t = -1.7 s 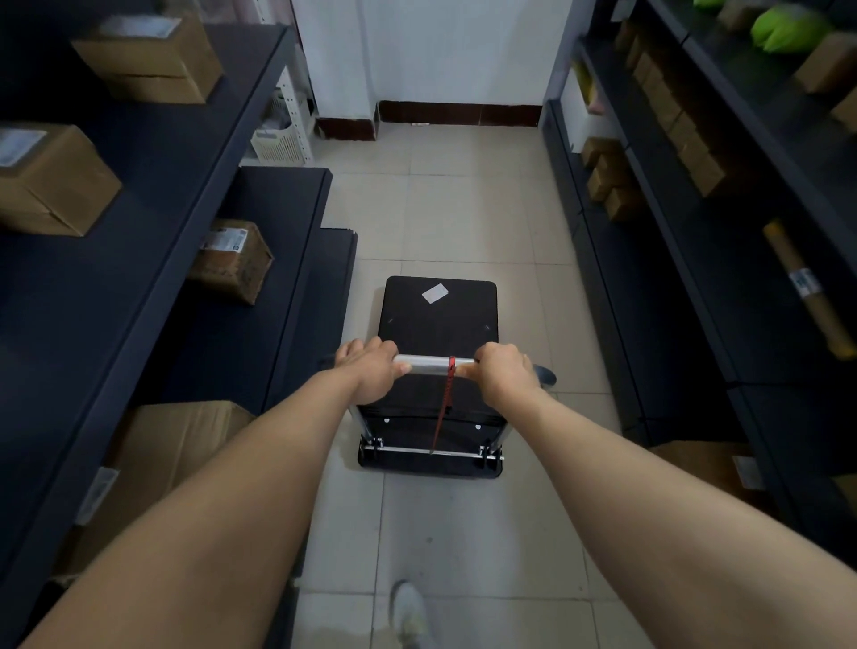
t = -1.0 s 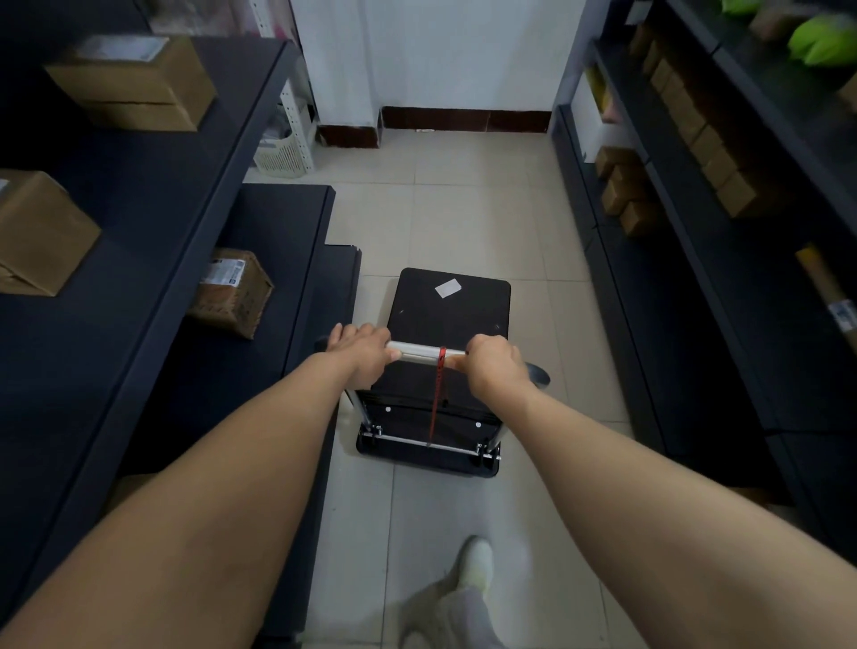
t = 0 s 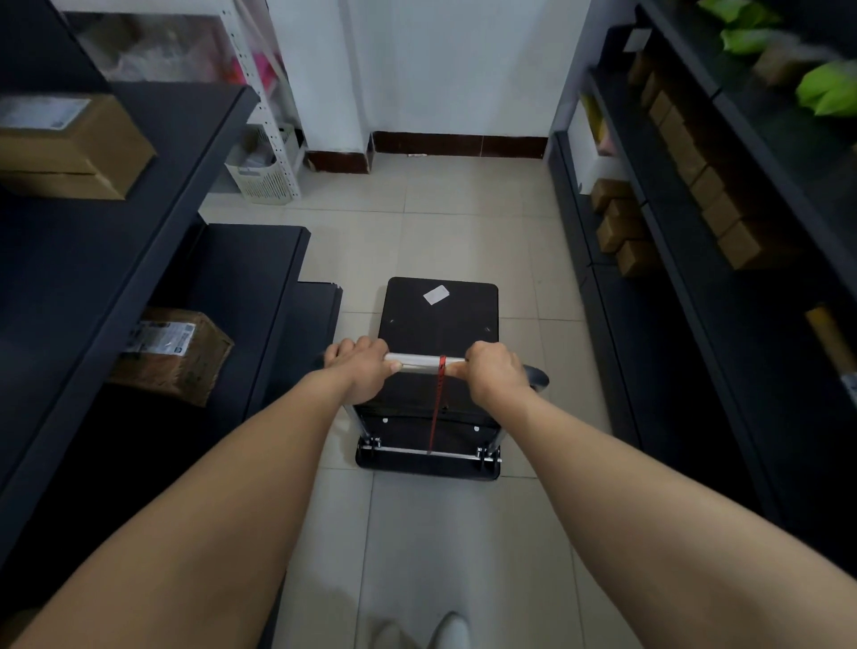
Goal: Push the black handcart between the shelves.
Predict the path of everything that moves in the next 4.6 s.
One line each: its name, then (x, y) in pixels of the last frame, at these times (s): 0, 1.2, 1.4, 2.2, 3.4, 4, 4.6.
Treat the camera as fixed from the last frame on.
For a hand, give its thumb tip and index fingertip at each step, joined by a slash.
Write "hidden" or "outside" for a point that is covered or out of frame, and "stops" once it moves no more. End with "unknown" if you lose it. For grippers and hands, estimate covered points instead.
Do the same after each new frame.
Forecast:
black handcart with silver handle: (434, 381) (449, 299) (454, 289) (475, 249) (450, 204) (449, 183) (451, 161)
left hand: (392, 353)/(383, 357) (437, 240)/(423, 248) (447, 227)/(434, 236) (482, 178)/(468, 189) (448, 124)/(436, 135) (449, 100)/(437, 112) (456, 76)/(446, 87)
right hand: (481, 377)/(471, 367) (504, 255)/(498, 251) (505, 241)/(503, 238) (536, 180)/(531, 181) (495, 131)/(494, 132) (492, 109)/(489, 109) (492, 83)/(492, 82)

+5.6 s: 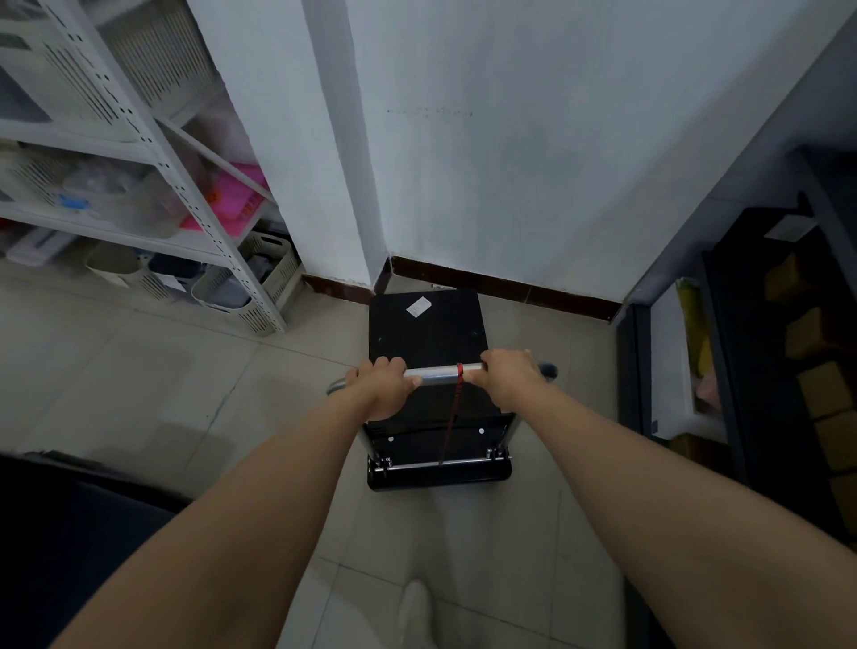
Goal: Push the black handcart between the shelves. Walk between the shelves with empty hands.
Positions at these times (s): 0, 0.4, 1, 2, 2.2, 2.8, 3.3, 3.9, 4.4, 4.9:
left hand: (415, 373)/(401, 376) (402, 340)/(391, 326) (379, 337)/(369, 327) (310, 245)/(333, 255) (272, 194)/(319, 210) outside unknown
right hand: (476, 378)/(482, 372) (448, 345)/(462, 335) (436, 344)/(450, 325) (407, 239)/(418, 231) (401, 192)/(409, 190) outside unknown

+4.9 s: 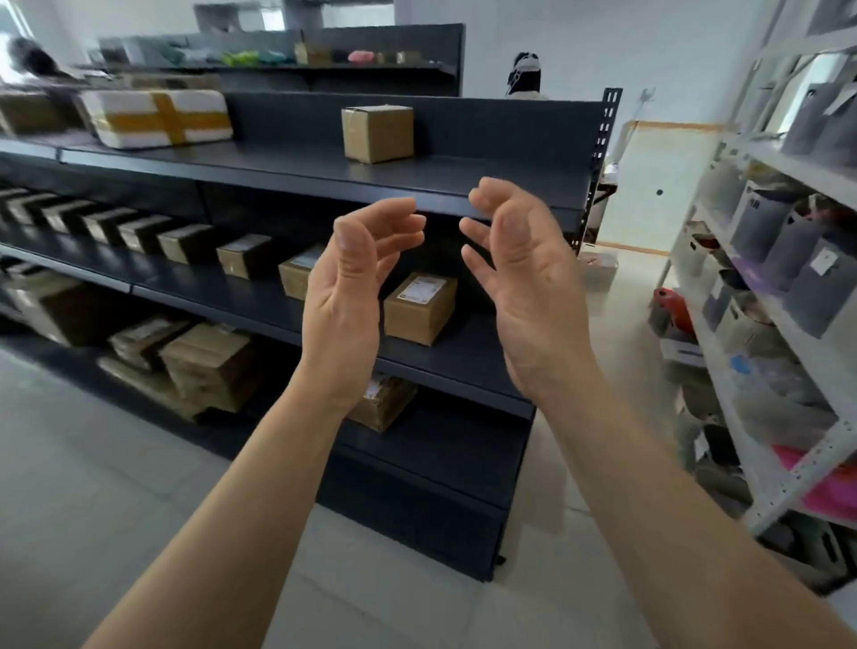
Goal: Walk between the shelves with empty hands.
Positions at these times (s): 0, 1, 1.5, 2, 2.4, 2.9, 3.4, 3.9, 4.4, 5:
left hand: (366, 216)/(419, 210) outside/(64, 180) outside outside outside outside outside outside outside outside
right hand: (501, 208)/(467, 187) (109, 173)/(136, 169) outside outside outside outside outside outside outside outside

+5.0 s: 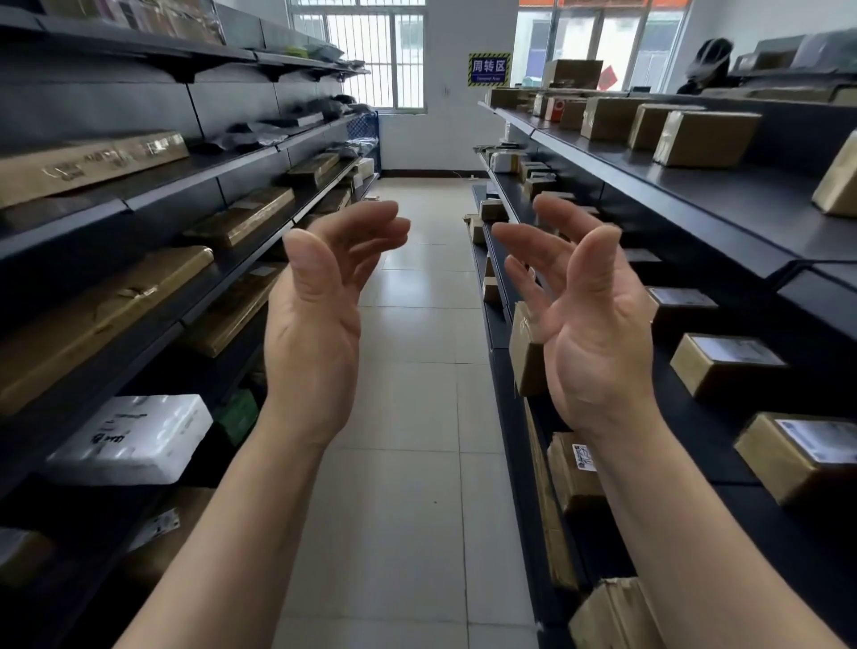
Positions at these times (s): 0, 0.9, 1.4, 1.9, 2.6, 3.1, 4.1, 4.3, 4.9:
left hand: (317, 231)/(398, 215) (336, 137)/(380, 140) (352, 137)/(386, 141) (399, 118)/(420, 123) (427, 115)/(441, 122) (402, 106)/(418, 109) (394, 108)/(406, 115) (404, 109)/(413, 115) (422, 108)/(429, 115)
right hand: (593, 242)/(529, 212) (461, 146)/(448, 144) (450, 142)/(442, 139) (476, 122)/(466, 122) (489, 121)/(480, 122) (455, 109)/(451, 109) (436, 112)/(433, 115) (441, 112)/(438, 115) (453, 111)/(450, 114)

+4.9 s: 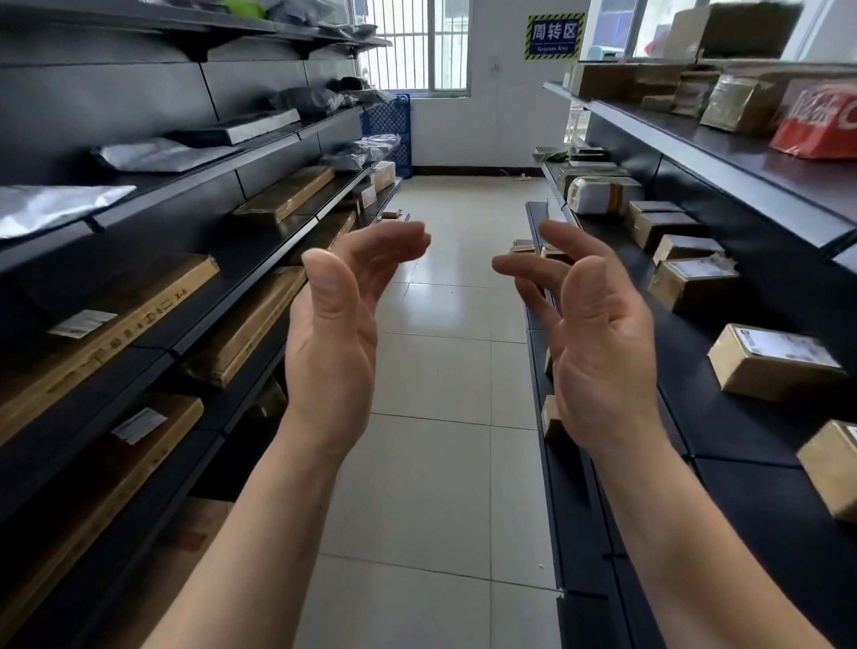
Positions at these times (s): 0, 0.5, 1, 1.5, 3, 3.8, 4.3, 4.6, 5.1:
left hand: (335, 254)/(418, 233) (367, 146)/(423, 153) (369, 130)/(412, 139) (413, 114)/(441, 127) (442, 96)/(460, 105) (445, 93)/(459, 101) (465, 90)/(475, 96) (465, 89)/(476, 96) (447, 84)/(458, 91)
right hand: (576, 258)/(533, 228) (507, 151)/(498, 148) (469, 134)/(468, 136) (492, 119)/(486, 121) (491, 94)/(488, 99) (487, 94)/(483, 98) (500, 89)/(495, 93) (499, 90)/(494, 94) (476, 85)/(475, 88)

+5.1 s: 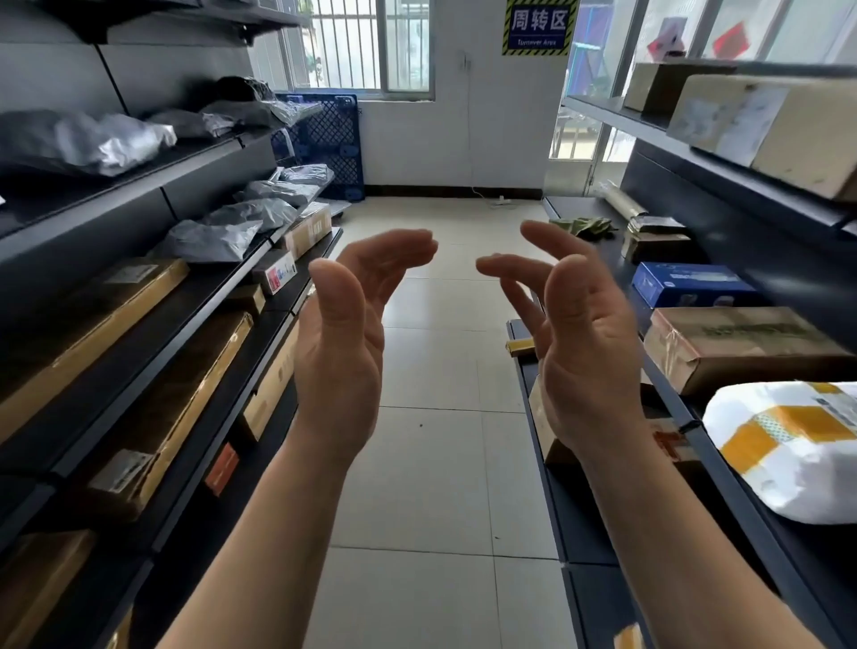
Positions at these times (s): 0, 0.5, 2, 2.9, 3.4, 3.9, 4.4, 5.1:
left hand: (341, 263)/(426, 238) (336, 211)/(405, 210) (438, 109)/(458, 119) (420, 96)/(438, 107) (453, 85)/(464, 95) (467, 84)/(476, 95) (445, 79)/(456, 89) (424, 79)/(433, 87)
right hand: (556, 257)/(516, 227) (487, 214)/(473, 201) (503, 109)/(492, 114) (467, 100)/(462, 105) (490, 89)/(482, 95) (503, 90)/(494, 95) (480, 80)/(474, 86) (455, 81)/(450, 86)

